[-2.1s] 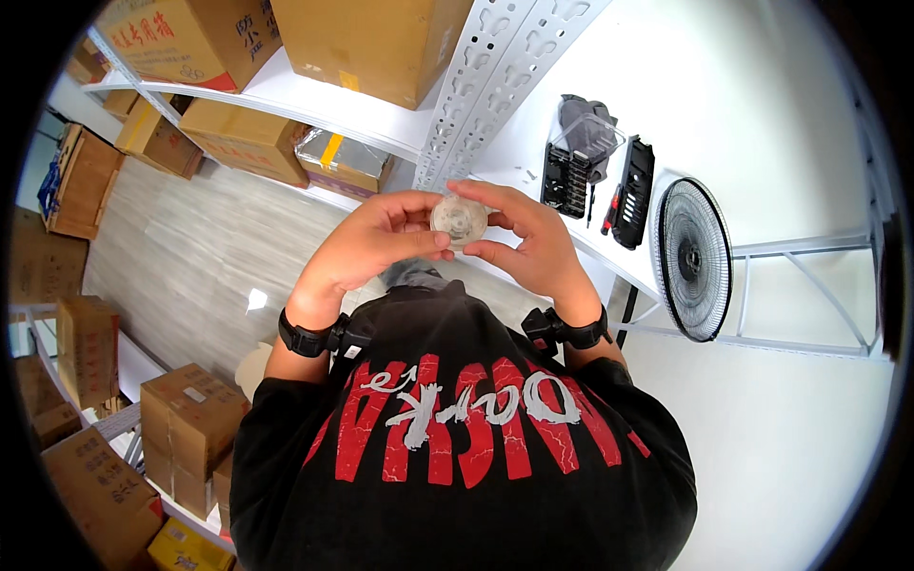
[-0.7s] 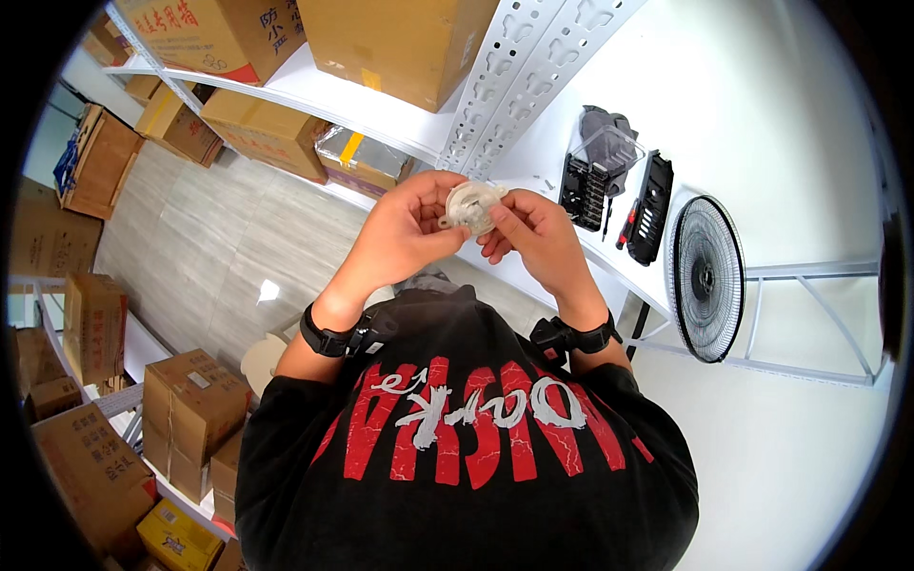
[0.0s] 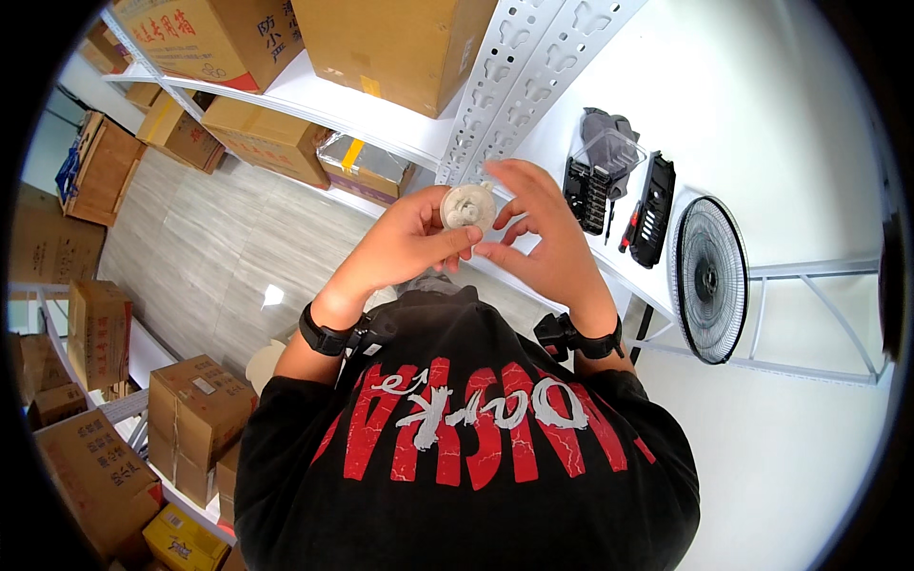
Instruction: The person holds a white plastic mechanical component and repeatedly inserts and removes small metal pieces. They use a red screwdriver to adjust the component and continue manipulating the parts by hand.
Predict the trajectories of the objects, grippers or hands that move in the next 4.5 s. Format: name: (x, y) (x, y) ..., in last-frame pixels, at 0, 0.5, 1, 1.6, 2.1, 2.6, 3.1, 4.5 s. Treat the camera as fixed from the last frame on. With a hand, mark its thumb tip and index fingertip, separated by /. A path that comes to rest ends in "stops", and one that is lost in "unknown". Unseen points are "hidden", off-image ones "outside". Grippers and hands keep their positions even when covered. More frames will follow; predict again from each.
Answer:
white plastic gear mechanism: (467, 210) (465, 216) (466, 219) (461, 240) (445, 237) (433, 232) (430, 237) (504, 238)
clear round plastic cover: (468, 207) (468, 215) (470, 218) (470, 243) (453, 239) (446, 224) (438, 233) (519, 242)
left hand: (479, 234)/(479, 222) (475, 243)/(484, 224) (474, 259)/(485, 225) (445, 263)/(465, 229) (418, 246)/(451, 221) (400, 221)/(441, 224) (398, 224)/(437, 226) (493, 266)/(506, 242)
right hand: (481, 235)/(490, 179) (474, 244)/(477, 184) (475, 247)/(477, 186) (477, 277)/(467, 214) (456, 274)/(453, 208) (455, 258)/(446, 187) (446, 265)/(434, 201) (526, 271)/(520, 210)

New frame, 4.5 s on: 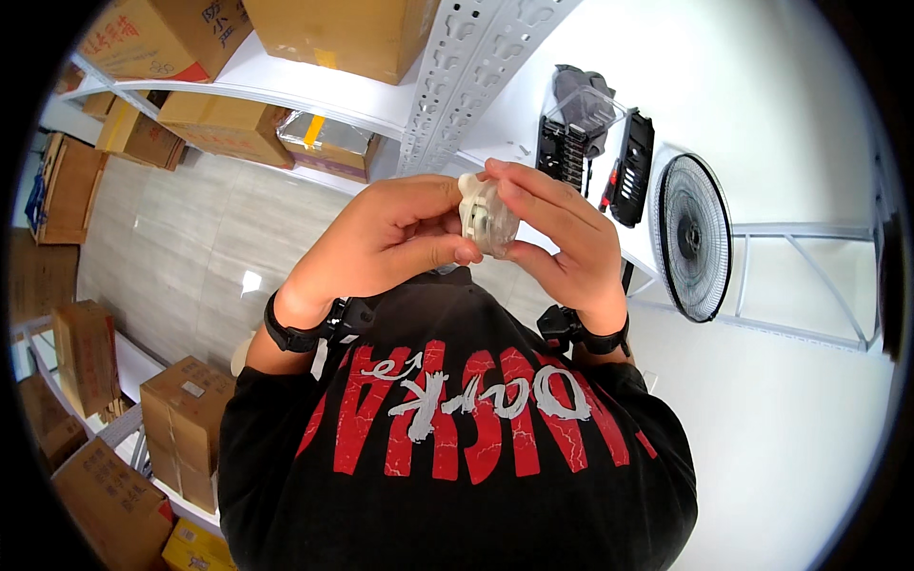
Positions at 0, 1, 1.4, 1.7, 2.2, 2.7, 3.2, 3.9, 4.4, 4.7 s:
white plastic gear mechanism: (478, 214) (492, 240) (477, 219) (474, 214) (458, 207) (480, 208) (464, 211) (442, 211) (443, 200) (453, 201)
clear round plastic cover: (496, 217) (508, 244) (486, 222) (480, 218) (463, 212) (491, 211) (488, 217) (472, 183) (514, 179) (487, 201)
left hand: (468, 247)/(481, 217) (486, 274)/(508, 237) (488, 249)/(498, 204) (482, 221)/(497, 202) (465, 214)/(483, 192) (498, 229)/(503, 198) (475, 254)/(488, 180) (418, 173)/(471, 179) (424, 213)/(459, 169) (433, 233)/(455, 169)
right hand: (505, 248)/(496, 183) (514, 276)/(513, 220) (484, 263)/(501, 197) (475, 256)/(493, 186) (454, 251)/(480, 180) (477, 248)/(514, 189) (467, 256)/(507, 188) (453, 227)/(495, 159) (500, 215)/(529, 145) (469, 245)/(500, 165)

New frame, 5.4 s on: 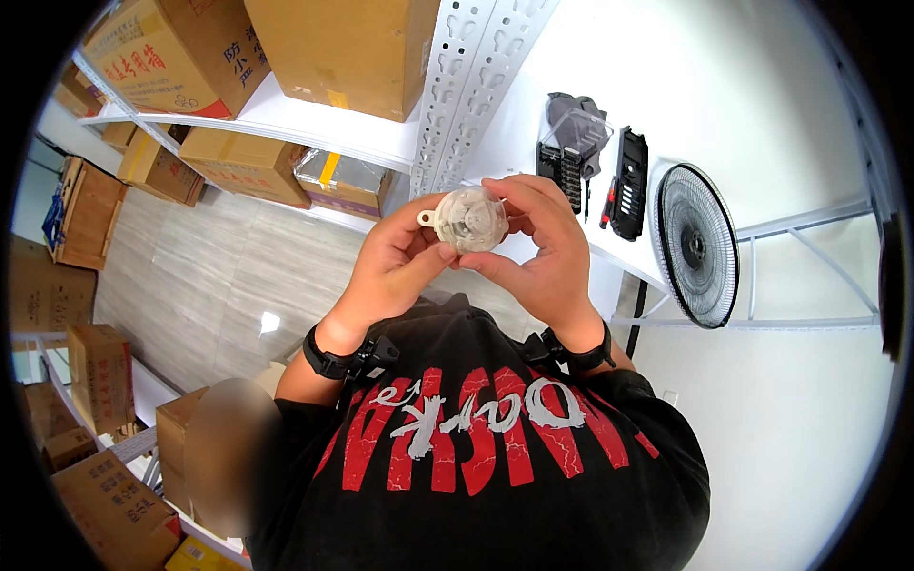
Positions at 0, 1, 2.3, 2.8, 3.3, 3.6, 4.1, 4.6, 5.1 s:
white plastic gear mechanism: (464, 220) (464, 206) (440, 204) (439, 205) (434, 201) (425, 215) (423, 214) (432, 220) (433, 209)
clear round plastic cover: (476, 220) (475, 204) (448, 199) (465, 189) (474, 180) (469, 168) (470, 191) (461, 198) (450, 193)
left hand: (448, 245)/(463, 197) (448, 235)/(461, 187) (431, 237)/(435, 178) (427, 239)/(437, 180) (421, 221)/(433, 180) (397, 222)/(426, 196) (425, 261)/(407, 185) (446, 253)/(423, 200) (448, 240)/(420, 193)
right hand: (464, 262)/(489, 186) (462, 242)/(491, 174) (445, 244)/(457, 165) (464, 228)/(478, 158) (475, 215)/(482, 154) (476, 207)/(481, 141) (465, 227)/(489, 173) (449, 239)/(483, 181) (443, 232)/(472, 176)

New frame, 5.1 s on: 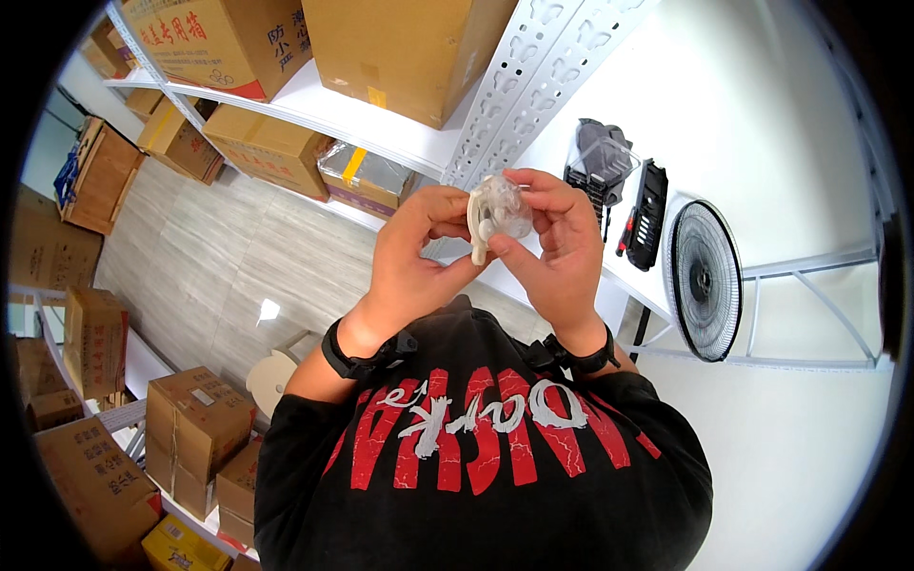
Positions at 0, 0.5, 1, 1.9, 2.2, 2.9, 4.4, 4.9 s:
white plastic gear mechanism: (483, 221) (491, 207) (492, 191) (482, 191) (484, 192) (485, 201) (471, 206) (526, 214)
clear round plastic cover: (503, 208) (502, 204) (501, 187) (483, 191) (485, 194) (486, 200) (473, 204) (528, 214)
left hand: (493, 252)/(474, 204) (494, 238)/(477, 193) (484, 227)/(478, 165) (476, 199)/(482, 157) (478, 203)/(482, 158) (479, 204)/(489, 166) (479, 231)/(480, 175) (532, 244)/(533, 185)
right hand: (491, 244)/(526, 195) (496, 239)/(524, 194) (498, 222)/(524, 181) (502, 219)/(518, 173) (513, 207)/(515, 186) (513, 205)/(506, 191) (491, 235)/(496, 190) (543, 243)/(553, 205)

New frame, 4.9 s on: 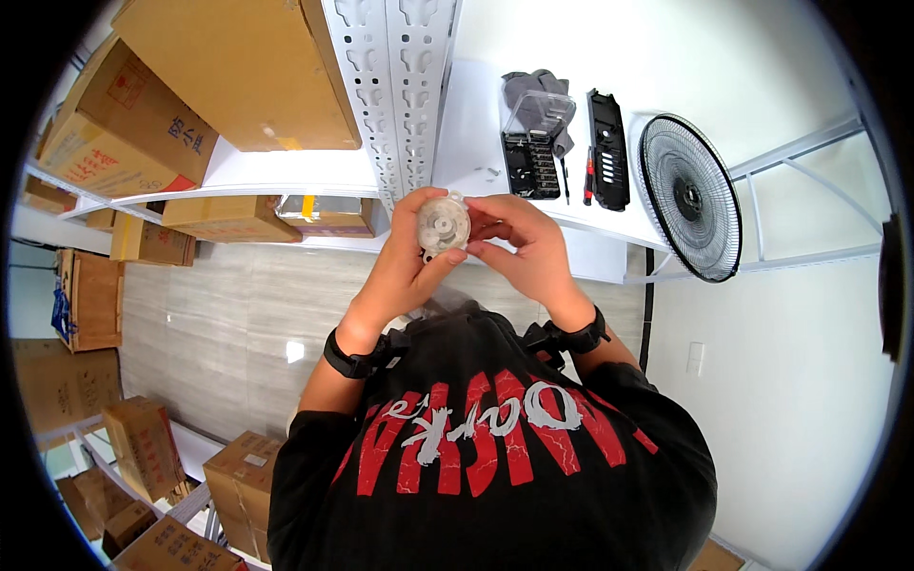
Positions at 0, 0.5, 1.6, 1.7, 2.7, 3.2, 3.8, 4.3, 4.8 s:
white plastic gear mechanism: (443, 226) (440, 225) (453, 243) (454, 244) (437, 232) (437, 237) (438, 228) (444, 221) (447, 215)
clear round plastic cover: (444, 224) (442, 223) (457, 239) (458, 240) (438, 230) (439, 235) (439, 226) (446, 218) (450, 212)
left hand: (461, 252)/(438, 192) (461, 251)/(431, 191) (493, 272)/(439, 209) (495, 273)/(438, 209) (462, 250)/(421, 200) (459, 259)/(420, 195) (475, 252)/(411, 191) (475, 247)/(426, 185) (485, 242)/(434, 181)
right hand: (472, 247)/(467, 205) (547, 152)/(544, 140) (526, 136)/(527, 138) (527, 136)/(527, 138) (482, 218)/(478, 210) (469, 228)/(471, 220) (473, 220)/(472, 210) (475, 219)/(477, 209) (475, 213)/(481, 199)

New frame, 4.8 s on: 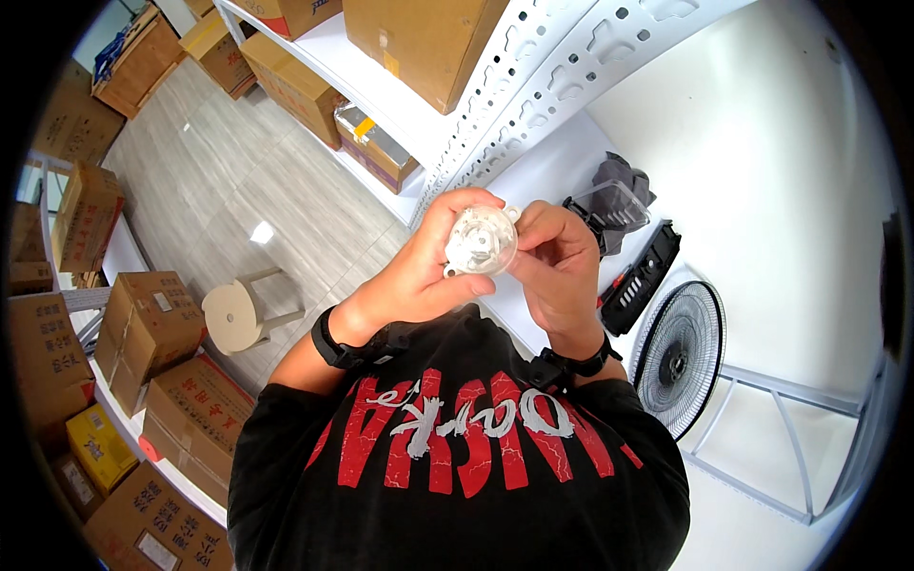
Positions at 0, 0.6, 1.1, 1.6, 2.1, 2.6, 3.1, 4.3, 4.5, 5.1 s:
clear round plastic cover: (484, 240) (482, 224) (486, 224) (491, 222) (489, 224) (495, 238) (490, 237) (498, 240) stops
left hand: (493, 289)/(492, 201) (495, 270)/(487, 184) (497, 263)/(492, 184) (495, 244)/(502, 192) (491, 233)/(501, 190) (496, 253)/(504, 211) (492, 257)/(501, 217) (491, 251)/(501, 222) (490, 252)/(503, 228) (498, 241)/(505, 238)
right hand: (505, 257)/(521, 249) (502, 242)/(513, 230) (524, 237)/(526, 217) (517, 226)/(520, 206) (515, 223)/(517, 205) (517, 229)/(514, 218) (509, 232)/(510, 227) (503, 239)/(512, 233) (500, 241)/(507, 237) (504, 239)/(508, 242)

